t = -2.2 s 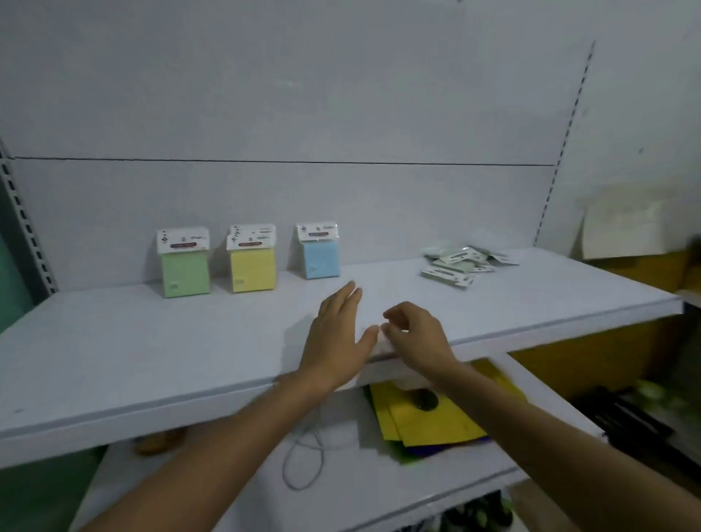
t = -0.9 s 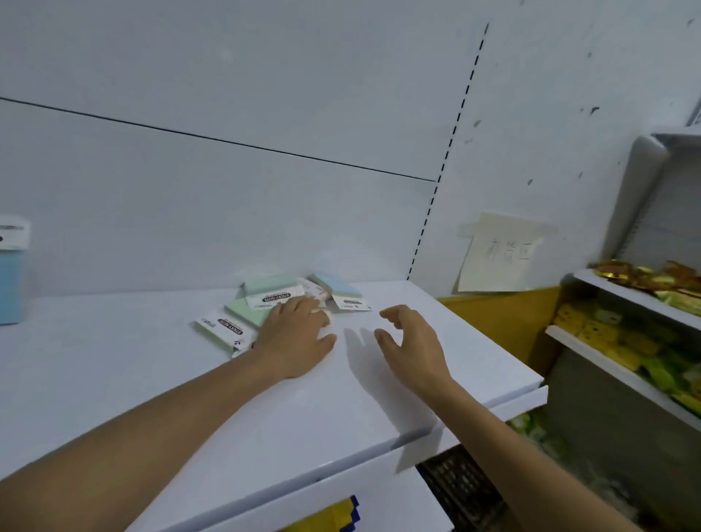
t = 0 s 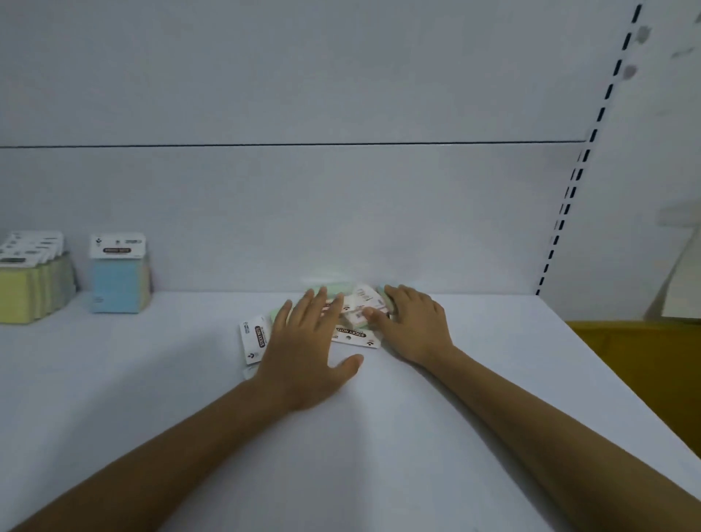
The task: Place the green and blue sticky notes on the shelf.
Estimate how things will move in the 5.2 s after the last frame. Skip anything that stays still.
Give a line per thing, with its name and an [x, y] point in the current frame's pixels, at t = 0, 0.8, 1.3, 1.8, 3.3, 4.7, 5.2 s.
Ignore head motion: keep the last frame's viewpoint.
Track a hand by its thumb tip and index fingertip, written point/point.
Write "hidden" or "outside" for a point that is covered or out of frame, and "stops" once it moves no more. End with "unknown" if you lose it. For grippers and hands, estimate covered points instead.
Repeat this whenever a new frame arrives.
blue sticky note pack: [400, 321] [423, 350] [430, 349] [401, 318] outside outside [96, 276]
green sticky note pack: hidden [349, 361] [350, 390] [356, 383] outside outside outside
left hand: [359, 354]/[341, 296] [376, 360]/[359, 310] [389, 375]/[370, 355] [366, 374]/[349, 353] outside outside [82, 306]/[84, 269]
right hand: [367, 306]/[383, 285] [414, 350]/[419, 319] [421, 314]/[445, 307] [416, 321]/[415, 319] outside outside [98, 284]/[117, 276]

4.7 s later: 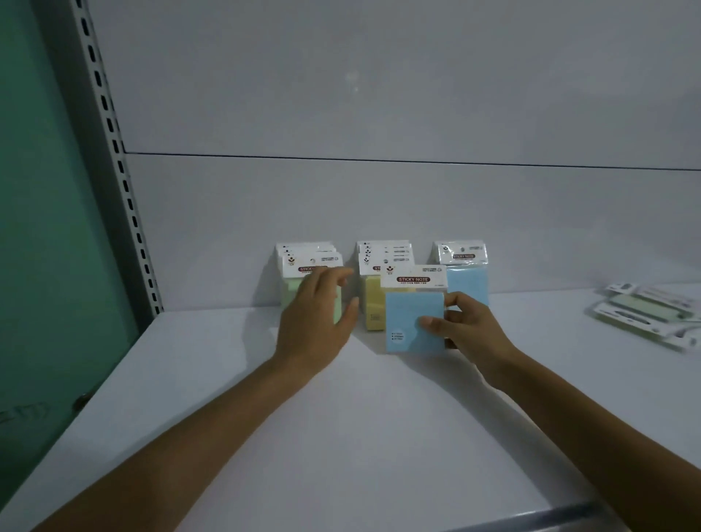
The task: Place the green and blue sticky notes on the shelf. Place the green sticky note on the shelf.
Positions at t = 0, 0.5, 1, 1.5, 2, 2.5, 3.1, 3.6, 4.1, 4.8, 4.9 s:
blue sticky note pack: [415, 313] [469, 279] stops
green sticky note pack: [305, 281] [315, 291] stops
green sticky note pack: [644, 307] [644, 307] [644, 307] [644, 307] [644, 307] [664, 306] [698, 288] outside outside hidden hidden
green sticky note pack: [629, 319] [629, 319] [629, 319] [629, 319] hidden hidden [621, 282] [648, 311] outside hidden hidden
left hand: [352, 298]/[350, 272] [479, 305]/[454, 274] [484, 318]/[451, 274] [496, 309]/[468, 265] [692, 325]/[667, 290] [670, 321]/[635, 299] [656, 288]/[634, 282] [660, 315]/[652, 310] outside unknown
right hand: [420, 320]/[430, 311] [480, 286]/[488, 278] [475, 295]/[486, 275] [499, 293]/[510, 274] [695, 309]/[698, 311] [680, 303]/[651, 296] outside/[684, 282] outside/[686, 284] outside outside outside

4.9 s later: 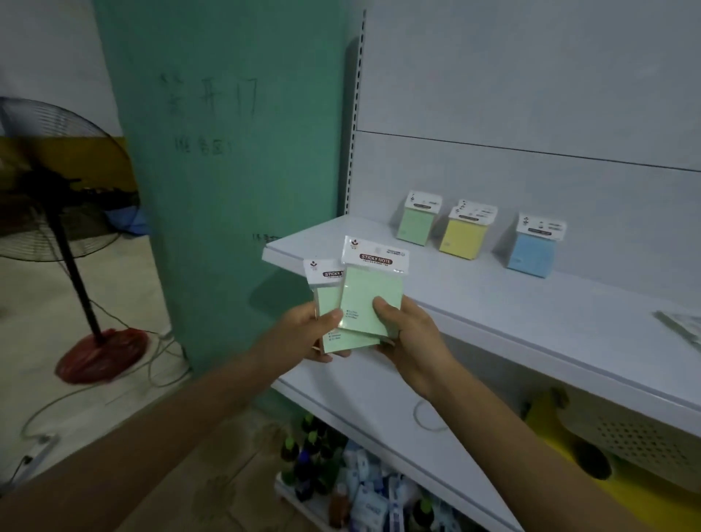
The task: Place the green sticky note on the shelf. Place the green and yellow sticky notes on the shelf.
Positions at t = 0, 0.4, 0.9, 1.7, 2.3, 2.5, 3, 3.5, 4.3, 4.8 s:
green sticky note pack: [370, 291] [370, 255] [396, 228] [388, 218] [394, 186] [394, 186] hidden hidden hidden hidden
green sticky note pack: [331, 307] [330, 257] [359, 211] [396, 200] [405, 221] [410, 226] stops
left hand: [341, 308]/[352, 312] [331, 255]/[339, 258] [357, 213]/[364, 211] [392, 206]/[396, 197] [401, 230]/[401, 220] [402, 231]/[398, 213] [404, 232]/[405, 225] [437, 235]/[430, 209] outside outside
right hand: [376, 300]/[364, 289] [378, 265]/[370, 258] [406, 244]/[413, 248] [415, 234]/[430, 226] [406, 247]/[432, 225] [412, 242]/[426, 235] [410, 239]/[422, 229] [458, 276]/[464, 271] outside outside

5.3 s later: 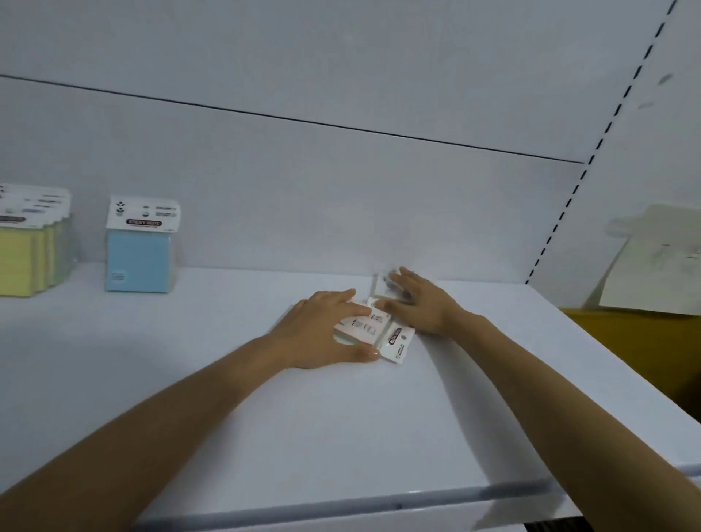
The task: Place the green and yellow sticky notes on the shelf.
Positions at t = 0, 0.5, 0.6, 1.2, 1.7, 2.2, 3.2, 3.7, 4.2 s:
green sticky note pack: [370, 330] [371, 319] [347, 299] [251, 327] outside outside outside outside outside
yellow sticky note pack: [389, 287] [390, 296] [402, 291] [354, 281] [134, 292] outside outside stops
left hand: [378, 355]/[372, 305] [386, 327]/[357, 309] [360, 287]/[335, 305] [237, 319]/[240, 324] outside outside outside outside outside
right hand: [377, 302]/[389, 271] [405, 297]/[401, 303] [414, 287]/[428, 309] [356, 288]/[353, 289] [129, 329]/[137, 304] outside outside/[31, 234] outside outside

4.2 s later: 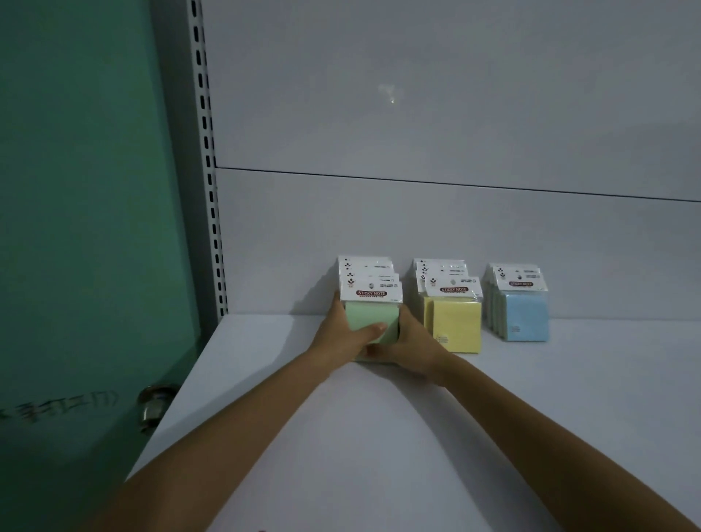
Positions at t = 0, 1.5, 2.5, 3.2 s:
left hand: [387, 326]/[361, 293] [459, 312]/[440, 296] [544, 316]/[505, 286] [512, 322]/[493, 298]
right hand: [363, 357]/[370, 309] [446, 330]/[458, 294] [547, 321]/[556, 306] [525, 331]/[528, 304]

